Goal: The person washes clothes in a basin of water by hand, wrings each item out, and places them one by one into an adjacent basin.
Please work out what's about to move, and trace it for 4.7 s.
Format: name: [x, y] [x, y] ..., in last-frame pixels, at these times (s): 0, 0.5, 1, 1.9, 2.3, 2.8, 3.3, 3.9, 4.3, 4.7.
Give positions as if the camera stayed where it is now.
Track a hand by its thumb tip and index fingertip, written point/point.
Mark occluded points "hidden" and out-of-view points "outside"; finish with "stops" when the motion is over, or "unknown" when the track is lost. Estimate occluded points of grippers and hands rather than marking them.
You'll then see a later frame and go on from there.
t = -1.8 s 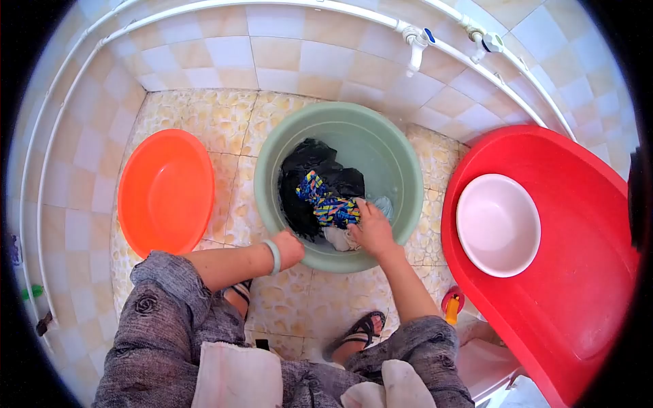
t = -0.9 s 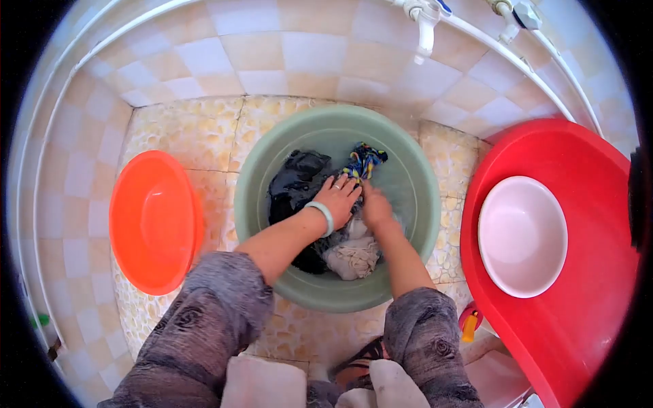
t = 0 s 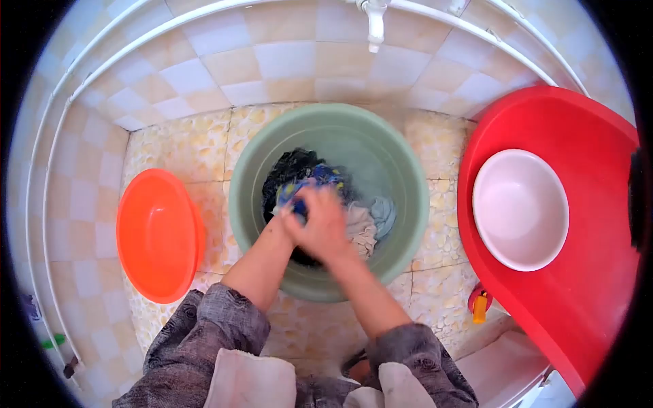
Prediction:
blue multicolor patterned shorts: [311, 186] [336, 157] [305, 185] [333, 158] [348, 171] [324, 206] [339, 204] [343, 142] [341, 162] [338, 168]
left hand: [310, 180]/[321, 176] [327, 175]/[315, 157] [301, 153]/[327, 161] [334, 188]/[322, 167] [311, 177]/[311, 165] [310, 185]/[312, 173] [303, 172]/[296, 170] [259, 112]/[260, 103] [313, 179]/[319, 163] [324, 199]/[318, 190]
right hand: [295, 212]/[301, 200] [355, 182]/[355, 166] [286, 220]/[286, 213] [365, 181]/[366, 168] [397, 185]/[391, 181] [363, 243]/[367, 221] [411, 205]/[404, 201] [435, 145]/[429, 147] [370, 178]/[372, 165] [364, 198]/[362, 196]

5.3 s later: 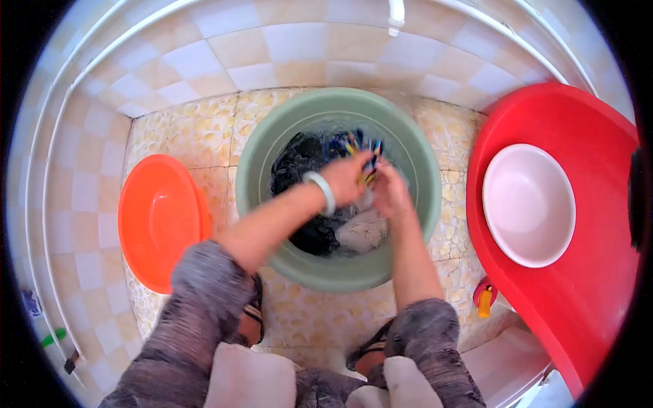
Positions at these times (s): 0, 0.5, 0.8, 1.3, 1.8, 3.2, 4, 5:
blue multicolor patterned shorts: [362, 153] [349, 151] [318, 200] [318, 195] [342, 146] [328, 151] [359, 193] [361, 183]
left hand: [363, 186]/[370, 151] [330, 175]/[336, 181] [321, 168]/[342, 180] [316, 162]/[330, 174] [332, 173]/[328, 144] [330, 164]/[323, 156] [346, 179]/[365, 177] [369, 203]/[361, 192]
right hand: [379, 162]/[369, 153] [363, 164]/[360, 156] [296, 228]/[303, 214] [321, 203]/[322, 188] [362, 159]/[366, 152] [371, 155]/[377, 150] [377, 160]/[367, 164] [367, 161]/[362, 165]

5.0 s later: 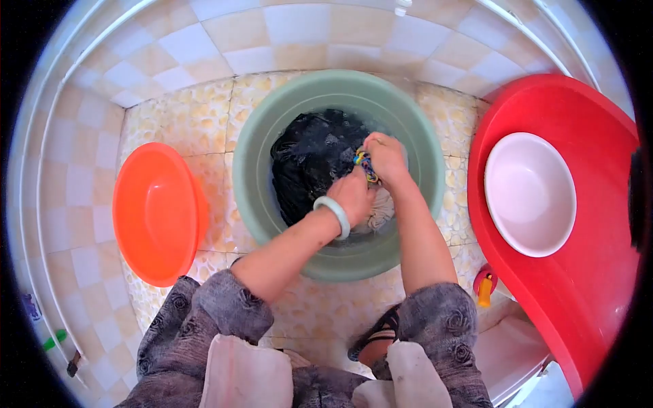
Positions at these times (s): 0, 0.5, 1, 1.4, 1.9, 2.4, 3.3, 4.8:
blue multicolor patterned shorts: [365, 166] [359, 170] [387, 195] [380, 179] [360, 164] [255, 162] [152, 230] [152, 230]
small light blue garment: [398, 159] [398, 159] [398, 159] [398, 159] [398, 159] [398, 159] [369, 161] [353, 179]
left hand: [372, 187]/[363, 175] [358, 173]/[371, 179] [375, 188]/[401, 205] [402, 200]/[393, 204] [366, 179]/[355, 172] [242, 184]/[234, 156] [307, 189]/[309, 179] [339, 141]/[356, 156]
right hand: [369, 144]/[364, 148] [403, 126]/[378, 124] [412, 178]/[377, 149] [367, 154]/[361, 154] [358, 138]/[353, 139] [333, 133]/[331, 121] [359, 166]/[370, 160] [317, 211]/[317, 200]

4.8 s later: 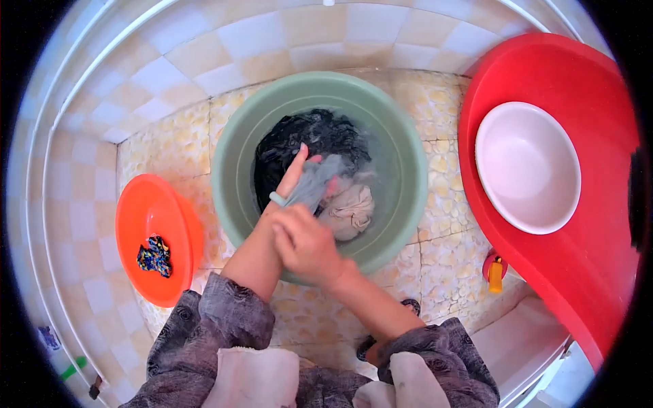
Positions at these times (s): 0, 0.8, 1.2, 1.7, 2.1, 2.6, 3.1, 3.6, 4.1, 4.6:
small light blue garment: [314, 184] [335, 177] [326, 150] [338, 156] [297, 191] [332, 147] [304, 180] [329, 164] [326, 160] [318, 188]
left hand: [306, 146]/[326, 158] [316, 150]/[330, 159] [323, 163]/[305, 154] [319, 177]/[324, 179] [299, 159]/[317, 170] [308, 147]/[306, 151] [295, 148]/[322, 158] [309, 144]/[323, 146] [320, 173]/[315, 162] [311, 172]/[322, 167]
right hand: [283, 221]/[281, 210] [359, 149]/[360, 149] [341, 181]/[348, 160] [348, 162]/[350, 145] [276, 220]/[283, 209] [351, 160]/[360, 156] [289, 227]/[298, 212] [353, 142]/[358, 150] [351, 161]/[354, 151] [329, 199]/[333, 178]

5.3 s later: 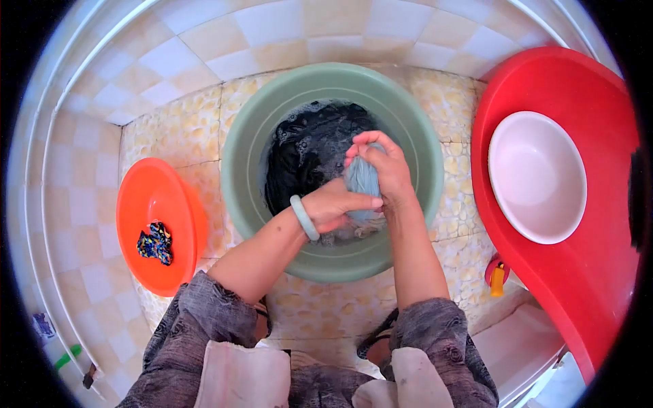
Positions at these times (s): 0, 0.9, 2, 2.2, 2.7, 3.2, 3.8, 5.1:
small light blue garment: [362, 182] [364, 169] [365, 162] [365, 159] [185, 169] [169, 197] [156, 222] [156, 222]
beige garment: [352, 231] [352, 231] [352, 231] [352, 231] [342, 204] [341, 200] [323, 191] [329, 180]
left hand: [378, 200]/[386, 186] [377, 181]/[381, 178] [363, 179]/[350, 146] [355, 184]/[350, 150] [192, 189]/[183, 169] [193, 201]/[191, 181] [317, 152]/[338, 163] [305, 139]/[348, 149]
right hand: [361, 144]/[356, 140] [402, 120]/[369, 122] [370, 126]/[361, 123] [375, 140]/[367, 137] [348, 231]/[352, 204] [346, 207]/[341, 188] [297, 222]/[314, 203] [294, 222]/[300, 196]

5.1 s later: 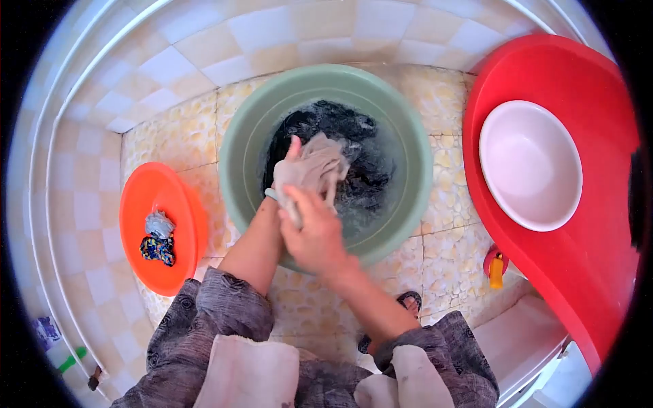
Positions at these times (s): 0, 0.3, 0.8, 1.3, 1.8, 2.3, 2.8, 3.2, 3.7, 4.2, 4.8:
beige garment: [311, 171] [330, 158] [326, 144] [330, 150] [294, 183] [335, 169] [352, 187] [344, 153] [349, 181] [368, 189] [364, 199]
left hand: [295, 138]/[336, 145] [326, 158]/[335, 147] [318, 166]/[308, 135] [324, 171]/[327, 148] [294, 131]/[337, 146] [297, 154]/[336, 146] [346, 190]/[366, 182] [370, 186]/[343, 147] [360, 183]/[358, 159] [346, 183]/[375, 169] [399, 203]/[404, 185]
right hand: [284, 214]/[289, 189] [318, 170]/[328, 163] [355, 162]/[364, 139] [362, 155]/[360, 141] [290, 230]/[266, 201] [370, 147]/[351, 141] [356, 149]/[348, 142] [338, 134]/[334, 132] [353, 131]/[351, 124] [425, 161]/[376, 123] [362, 136]/[365, 157]

